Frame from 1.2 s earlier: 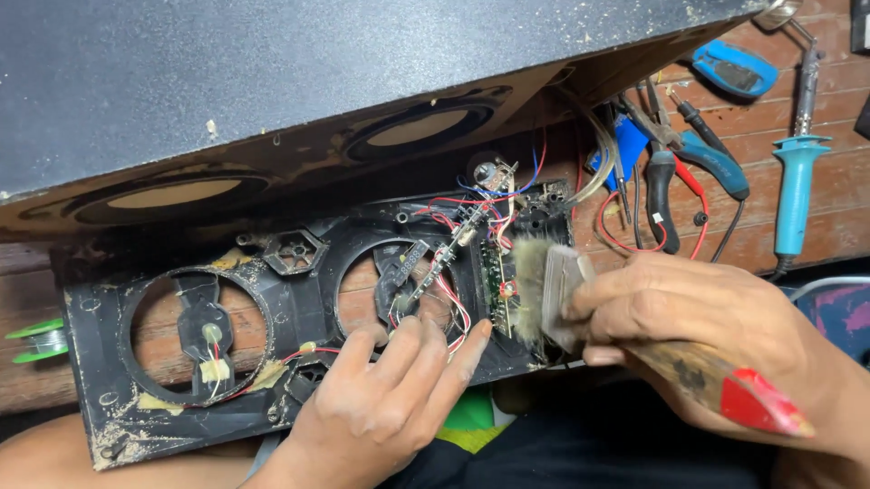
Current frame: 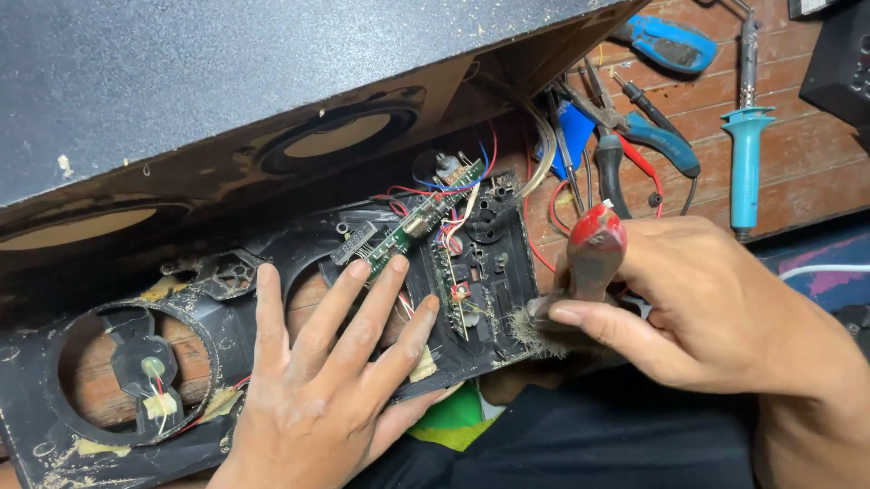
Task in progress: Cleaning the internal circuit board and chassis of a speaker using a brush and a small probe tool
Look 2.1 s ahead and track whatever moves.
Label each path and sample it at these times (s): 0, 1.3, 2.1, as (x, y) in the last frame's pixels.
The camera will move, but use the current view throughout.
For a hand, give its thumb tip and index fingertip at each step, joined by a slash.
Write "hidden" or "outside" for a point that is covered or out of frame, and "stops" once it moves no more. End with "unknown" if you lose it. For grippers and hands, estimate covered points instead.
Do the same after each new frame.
paintbrush with red-tipped wooden handle: (582, 278) (581, 260) (619, 241)
right hand: (566, 311)/(590, 296) (568, 279)/(570, 253) (580, 241)/(576, 209)

